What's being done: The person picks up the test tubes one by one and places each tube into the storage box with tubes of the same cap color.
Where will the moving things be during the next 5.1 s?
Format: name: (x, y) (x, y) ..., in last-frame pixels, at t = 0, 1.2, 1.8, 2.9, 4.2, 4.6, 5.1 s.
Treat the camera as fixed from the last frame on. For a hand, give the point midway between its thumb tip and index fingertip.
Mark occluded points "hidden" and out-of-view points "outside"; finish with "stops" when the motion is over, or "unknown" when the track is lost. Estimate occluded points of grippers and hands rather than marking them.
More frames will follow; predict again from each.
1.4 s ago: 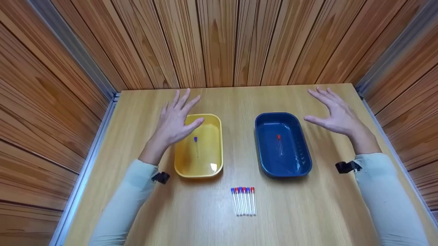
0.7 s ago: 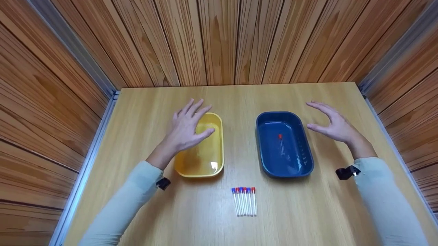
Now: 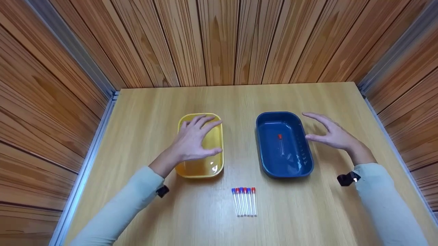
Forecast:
left hand: (226, 135) (234, 168) (240, 185) (244, 202) (244, 203) (245, 201) (247, 196)
right hand: (307, 125) (307, 136) stops

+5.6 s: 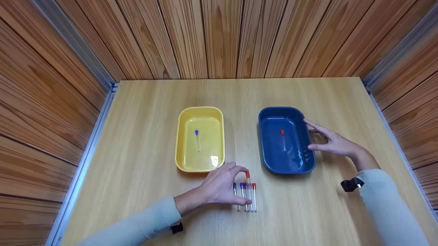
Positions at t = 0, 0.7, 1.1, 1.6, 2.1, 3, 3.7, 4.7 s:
red-capped test tube: (249, 187) (258, 166) (263, 159) (269, 151) (277, 144) (287, 136) (289, 132) (292, 130)
left hand: (253, 187) (262, 166) (267, 158) (273, 150) (282, 142) (291, 135) (293, 130) (296, 130)

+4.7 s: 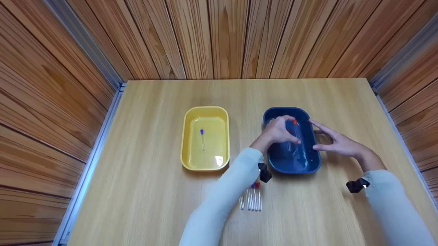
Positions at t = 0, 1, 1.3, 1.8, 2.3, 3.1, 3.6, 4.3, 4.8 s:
red-capped test tube: (297, 131) (297, 138) (297, 139) (296, 140) (302, 141) stops

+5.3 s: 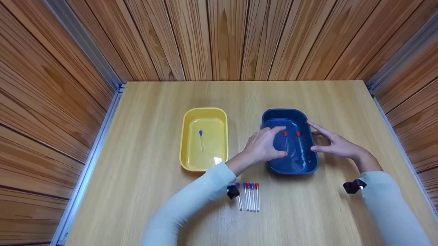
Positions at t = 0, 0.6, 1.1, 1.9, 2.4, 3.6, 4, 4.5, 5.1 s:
left hand: (291, 140) (279, 150) (264, 161) (260, 177) (260, 187) (254, 199) (254, 198) (255, 197) (255, 191)

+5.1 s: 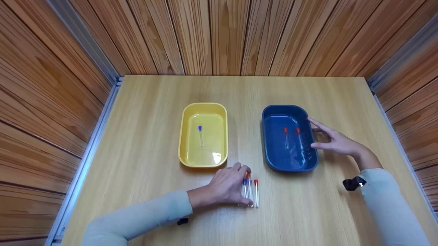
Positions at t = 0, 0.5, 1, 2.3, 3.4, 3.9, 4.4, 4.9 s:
red-capped test tube: (250, 187) (253, 183) (257, 174) (277, 158) (294, 145) (297, 138) (299, 133) (295, 129)
left hand: (254, 188) (257, 183) (261, 175) (283, 157) (299, 144) (302, 137) (302, 132) (299, 128)

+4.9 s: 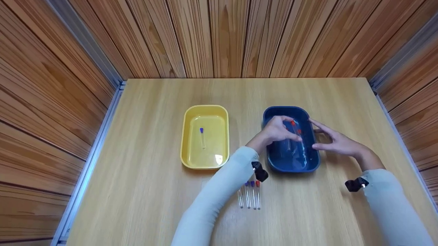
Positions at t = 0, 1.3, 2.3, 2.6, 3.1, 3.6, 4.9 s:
red-capped test tube: (296, 130) (295, 139) stops
left hand: (300, 129) (301, 137) (300, 139) (299, 138) (299, 138) (302, 134) (303, 144)

